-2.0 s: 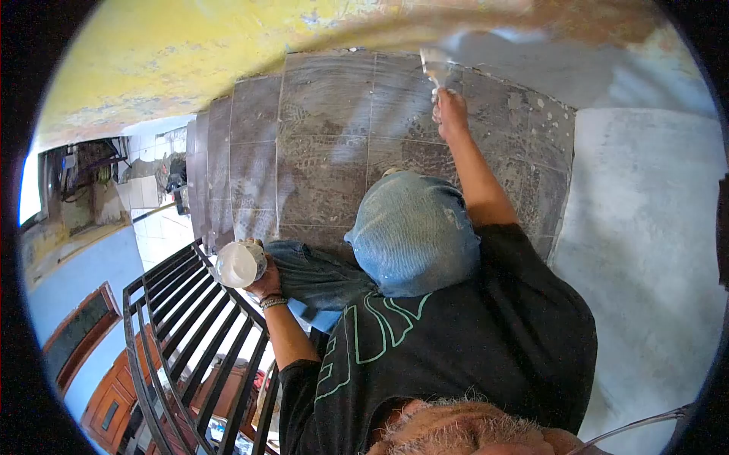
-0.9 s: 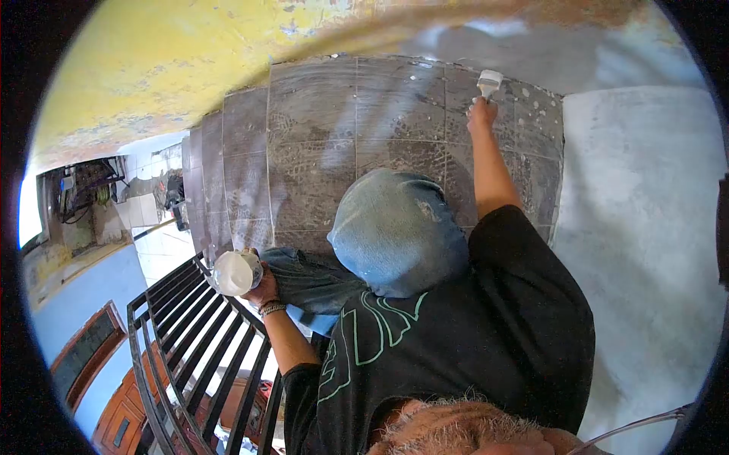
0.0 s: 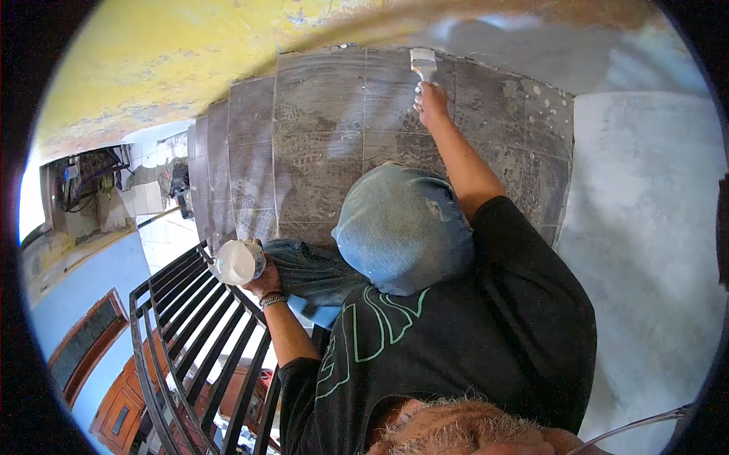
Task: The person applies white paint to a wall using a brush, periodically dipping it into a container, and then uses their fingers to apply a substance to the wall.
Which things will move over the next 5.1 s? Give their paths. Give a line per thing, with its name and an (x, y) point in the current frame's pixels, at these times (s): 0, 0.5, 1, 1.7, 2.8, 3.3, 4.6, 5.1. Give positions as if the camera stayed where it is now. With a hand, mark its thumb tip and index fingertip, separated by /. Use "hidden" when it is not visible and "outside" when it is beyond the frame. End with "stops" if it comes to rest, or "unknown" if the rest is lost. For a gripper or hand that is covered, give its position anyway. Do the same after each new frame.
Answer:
paintbrush with pale handle: (425, 71) (414, 70) (411, 54) (483, 13) (559, 17) (483, 67) (594, 37) (476, 73)
right hand: (421, 81)/(421, 86) (414, 83)/(414, 89) (411, 75)/(410, 79) (488, 35)/(480, 40) (559, 44)/(546, 44) (488, 77)/(480, 86) (591, 59)/(574, 63) (482, 80)/(476, 91)

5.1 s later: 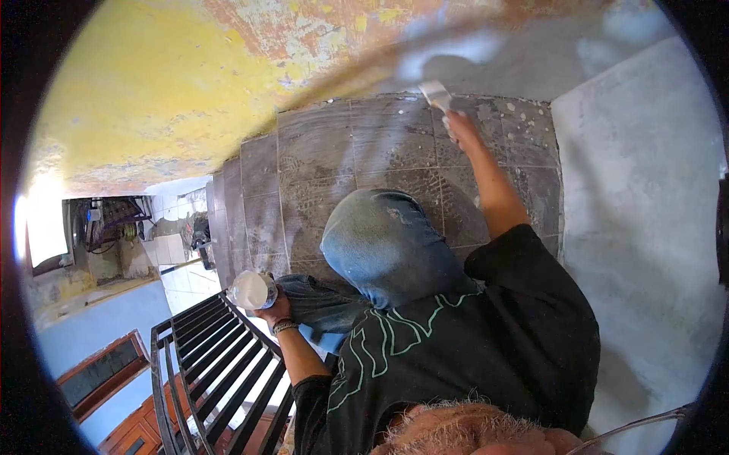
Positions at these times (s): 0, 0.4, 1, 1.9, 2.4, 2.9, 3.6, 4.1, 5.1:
paintbrush with pale handle: (441, 102) (448, 33) (427, 68) (414, 61) (407, 68) (400, 84) (403, 82) (449, 35) (496, 56)
right hand: (447, 108)/(445, 119) (454, 55)/(442, 64) (433, 78)/(427, 89) (418, 83)/(419, 91) (412, 74)/(407, 85) (402, 98)/(402, 111) (405, 99)/(404, 109) (457, 58)/(445, 67) (500, 78)/(490, 87)

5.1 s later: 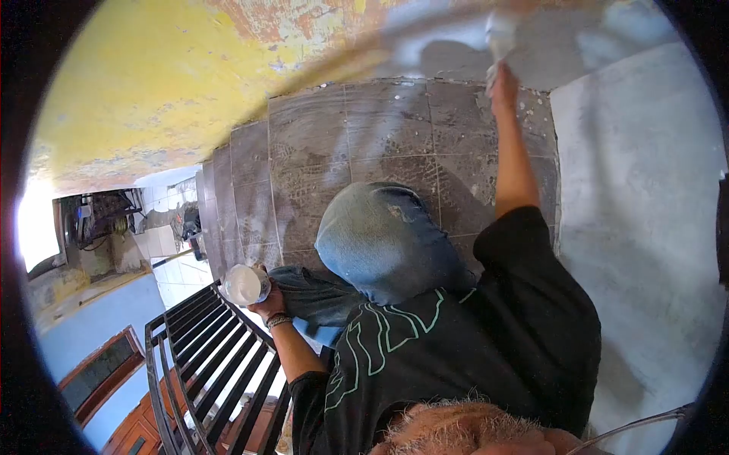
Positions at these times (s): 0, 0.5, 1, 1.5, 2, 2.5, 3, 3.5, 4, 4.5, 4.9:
paintbrush with pale handle: (500, 43) (510, 53) (524, 24) (430, 38) (403, 80) (394, 67) (402, 92) (282, 193) (249, 221) (252, 214) (259, 187)
plastic cup of white paint: (246, 286) (248, 284) (247, 284) (249, 285) (249, 284) (249, 284) (248, 283) (263, 240) (260, 226) stops
left hand: (242, 291)/(245, 271) (242, 289)/(247, 269) (251, 285)/(247, 270) (241, 292)/(245, 272) (240, 293)/(245, 272) (241, 294)/(245, 273) (242, 293)/(246, 270) (234, 257)/(246, 233) (238, 248)/(248, 223) stops
right hand: (504, 65)/(493, 74) (519, 57)/(512, 67) (525, 46)/(515, 48) (440, 59)/(432, 70) (404, 96)/(405, 107) (394, 89)/(390, 103) (404, 105)/(400, 116) (311, 169)/(317, 161) (261, 201)/(265, 187) (268, 193)/(262, 184) (280, 160)/(272, 146)

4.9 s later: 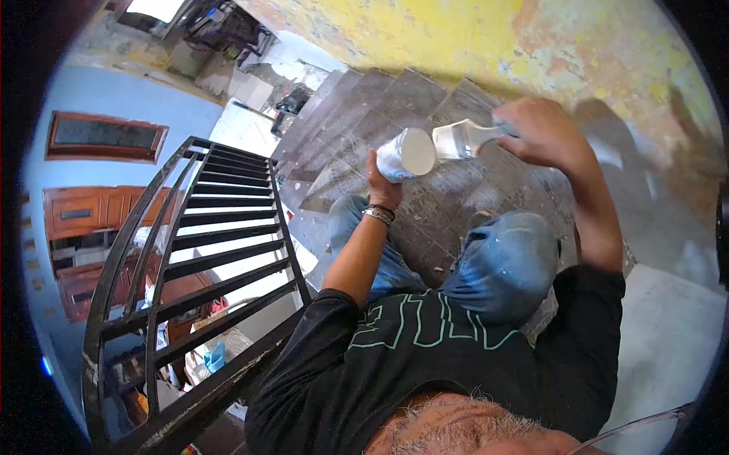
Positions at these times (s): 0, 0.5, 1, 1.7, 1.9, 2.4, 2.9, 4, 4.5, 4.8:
paintbrush with pale handle: (472, 136) (439, 148) (468, 144) (523, 148) (557, 163) (567, 163) (553, 163) (539, 141) (556, 168) (547, 151)
plastic cup of white paint: (406, 156) (397, 148) (397, 148) (382, 150) (354, 165) (327, 194) stops
left hand: (369, 150)/(394, 141) (363, 145)/(390, 133) (363, 145)/(389, 133) (361, 151)/(381, 140) (341, 166)/(357, 153) (318, 195)/(329, 180) stops
right hand: (508, 140)/(510, 125) (489, 147)/(480, 134) (506, 156)/(508, 144) (526, 179)/(522, 176) (550, 170)/(542, 171) (562, 165)/(556, 168) (547, 170)/(543, 171) (529, 142)/(528, 144) (544, 167)/(542, 168) (535, 150)/(535, 153)

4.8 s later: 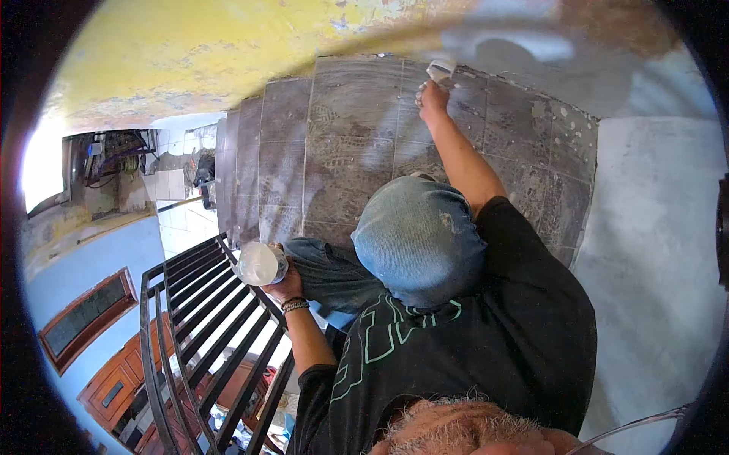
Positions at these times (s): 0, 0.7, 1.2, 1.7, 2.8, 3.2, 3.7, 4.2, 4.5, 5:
paintbrush with pale handle: (439, 74) (369, 74) (410, 71) (417, 74) (438, 69) (433, 83) (440, 75) (437, 66) (437, 66) (447, 73)
right hand: (426, 81)/(427, 84) (368, 88)/(367, 93) (402, 76)/(400, 80) (408, 81)/(407, 87) (435, 78)/(432, 84) (433, 95)/(428, 100) (440, 92)/(438, 100) (443, 82)/(451, 82) (442, 84)/(452, 82) (455, 85)/(461, 91)

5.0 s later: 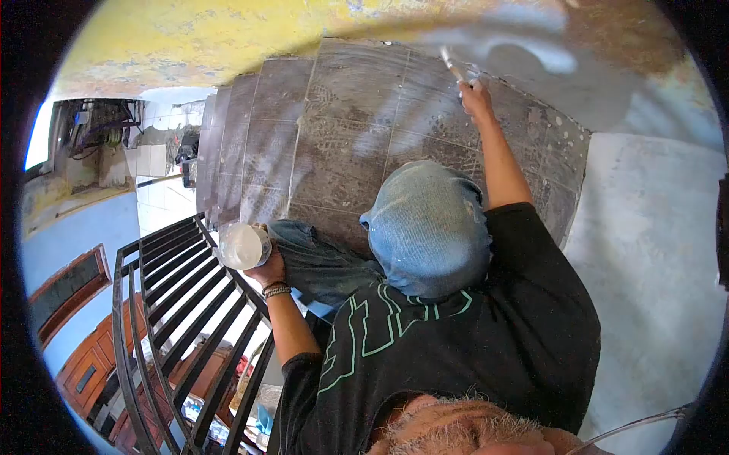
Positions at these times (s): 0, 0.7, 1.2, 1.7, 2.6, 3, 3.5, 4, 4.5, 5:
paintbrush with pale handle: (453, 68) (442, 63) (426, 61) (427, 67) (449, 60) (467, 58) (441, 48) (439, 52) (465, 61) (476, 69)
right hand: (460, 81)/(464, 87) (452, 73)/(456, 83) (436, 69)/(444, 75) (440, 77)/(447, 80) (453, 70)/(458, 78) (464, 82)/(466, 83) (436, 70)/(439, 73) (440, 73)/(443, 76) (460, 81)/(462, 85) (473, 89)/(475, 93)

